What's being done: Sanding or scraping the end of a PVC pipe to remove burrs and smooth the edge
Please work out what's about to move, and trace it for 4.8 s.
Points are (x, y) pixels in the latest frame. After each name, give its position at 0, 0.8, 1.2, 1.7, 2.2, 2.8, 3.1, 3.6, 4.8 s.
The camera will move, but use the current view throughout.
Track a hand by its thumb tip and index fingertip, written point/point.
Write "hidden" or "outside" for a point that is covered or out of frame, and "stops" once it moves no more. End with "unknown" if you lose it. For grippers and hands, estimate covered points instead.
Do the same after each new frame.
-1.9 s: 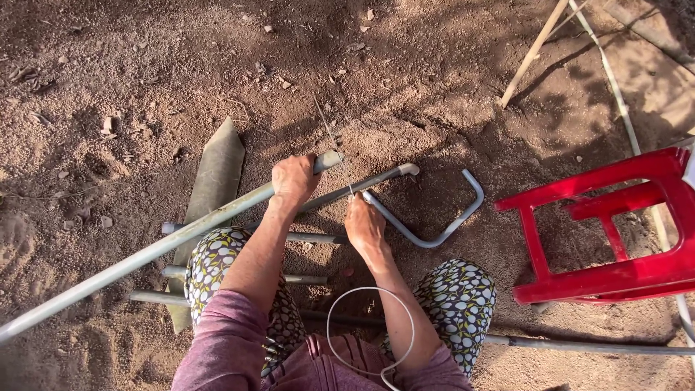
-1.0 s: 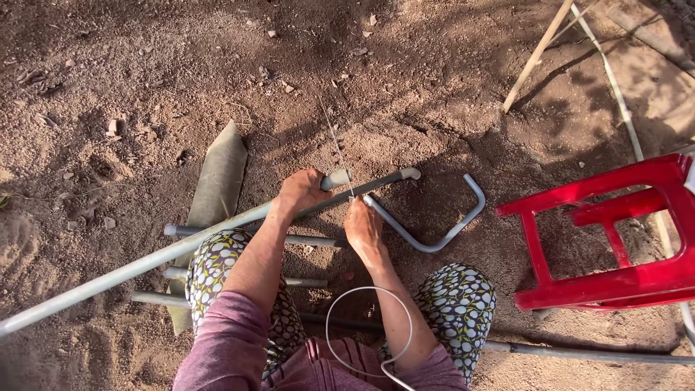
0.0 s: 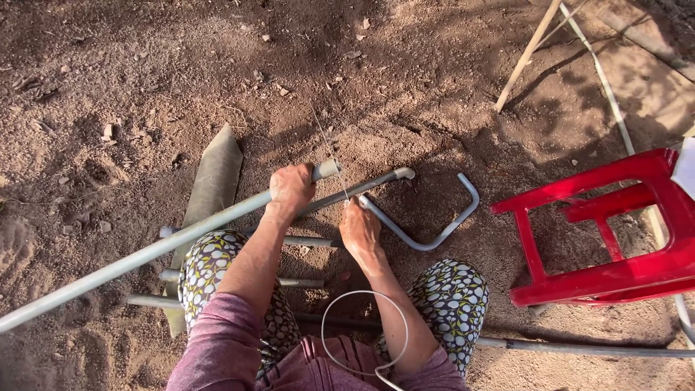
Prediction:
left hand: (311, 185)/(307, 177) (313, 185)/(310, 177) (311, 185)/(309, 177) (315, 184)/(311, 176) (310, 183)/(304, 175) (311, 188)/(308, 181) (327, 191)/(318, 182) (320, 186)/(307, 180) (315, 186)/(308, 178)

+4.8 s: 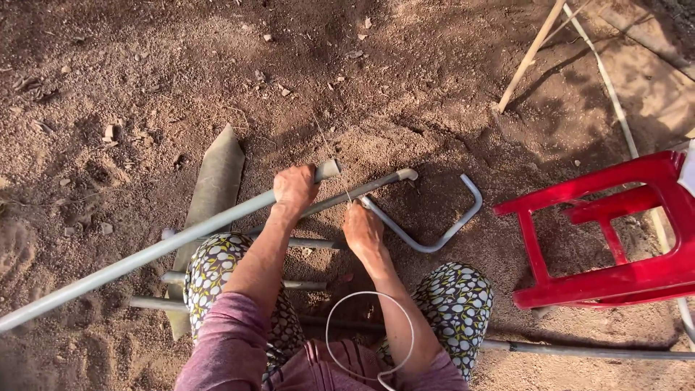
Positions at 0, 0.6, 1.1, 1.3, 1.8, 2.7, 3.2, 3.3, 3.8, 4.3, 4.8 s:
thin metal saw blade: (332, 159) (329, 146) (332, 150) (337, 170) (332, 171) (329, 167) (331, 168) (330, 166) (331, 165) (324, 178) (325, 174)
left hand: (315, 186)/(308, 178) (316, 190)/(304, 183) (305, 180)/(299, 178) (299, 177)/(296, 176) (294, 172)/(291, 177) (301, 177)/(294, 177) (303, 178)/(300, 172) (301, 172)/(299, 167) (303, 185)/(298, 180) (300, 184)/(292, 180) (300, 191)/(295, 182)
right hand: (352, 205)/(350, 210) (345, 199)/(342, 206) (350, 197)/(345, 204) (351, 216)/(348, 216) (347, 221)/(347, 219) (349, 217)/(347, 221) (352, 219)/(348, 221) (352, 217)/(347, 220) (349, 215)/(343, 221) (343, 223)/(340, 229) (344, 224)/(340, 231)

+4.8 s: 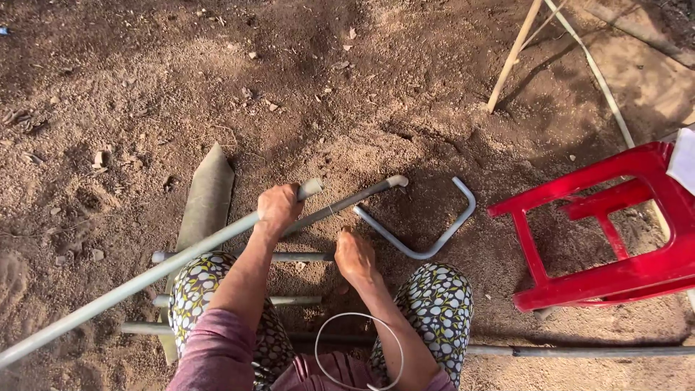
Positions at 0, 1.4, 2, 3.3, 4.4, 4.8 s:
thin metal saw blade: (323, 189) (328, 182) (327, 182) (327, 174) (324, 179) (325, 173)
left hand: (299, 207)/(294, 199) (316, 215)/(307, 209) (306, 205)/(303, 208) (310, 206)/(304, 200) (306, 206)/(300, 199) (311, 208)/(304, 203)
right hand: (344, 237)/(341, 245) (346, 228)/(344, 236) (346, 227)/(345, 233) (347, 221)/(347, 221) (343, 224)/(343, 227) (343, 219)/(343, 220)

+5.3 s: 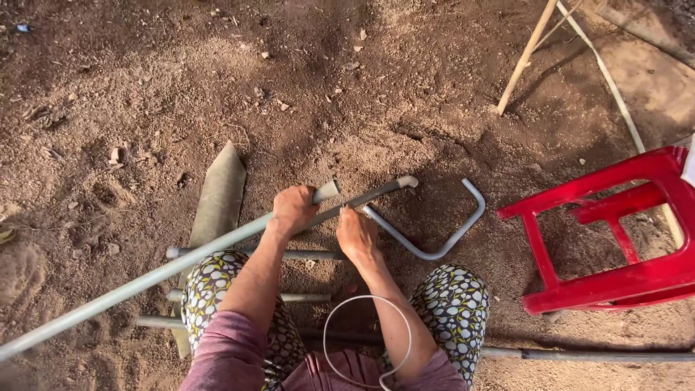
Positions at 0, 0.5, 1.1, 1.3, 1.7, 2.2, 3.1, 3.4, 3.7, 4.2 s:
thin metal saw blade: (329, 164) (326, 164) (326, 169) (326, 168) (326, 170) (326, 175) (329, 167) (327, 179) (328, 170) (329, 171)
left hand: (315, 208)/(309, 202) (310, 204)/(303, 200) (306, 199)/(301, 196) (308, 197)/(302, 195) (304, 196)/(297, 190) (303, 196)/(298, 193) (315, 201)/(307, 196) (314, 209)/(305, 211) (313, 202)/(300, 195) (309, 193)/(298, 187)
right hand: (345, 212)/(344, 215) (342, 212)/(342, 216) (342, 214)/(343, 219) (344, 213)/(342, 218) (343, 215)/(343, 221) (343, 217)/(342, 224) (346, 211)/(345, 219) (341, 218)/(343, 229) (345, 214)/(345, 221) (348, 215)/(347, 220)

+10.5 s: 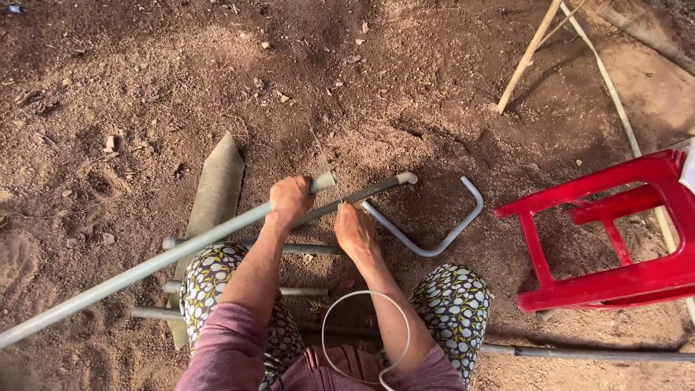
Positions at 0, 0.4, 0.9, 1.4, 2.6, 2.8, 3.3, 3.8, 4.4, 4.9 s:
thin metal saw blade: (328, 162) (328, 160) (325, 163) (323, 169) (324, 177) (326, 163) (331, 166) (330, 175) (326, 173) (322, 165)
left hand: (310, 197)/(304, 194) (308, 197)/(307, 192) (299, 188)/(296, 181) (290, 180)/(292, 173) (300, 194)/(295, 189) (314, 206)/(310, 198) (315, 207)/(309, 202) (315, 206)/(307, 200) (311, 199)/(294, 195) (309, 196)/(295, 192)
right hand: (343, 206)/(339, 216) (343, 205)/(339, 214) (342, 209)/(337, 218) (340, 216)/(338, 224) (342, 222)/(337, 232) (344, 211)/(338, 221) (342, 208)/(339, 218) (344, 219)/(342, 226) (342, 216)/(339, 225) (339, 213)/(336, 221)

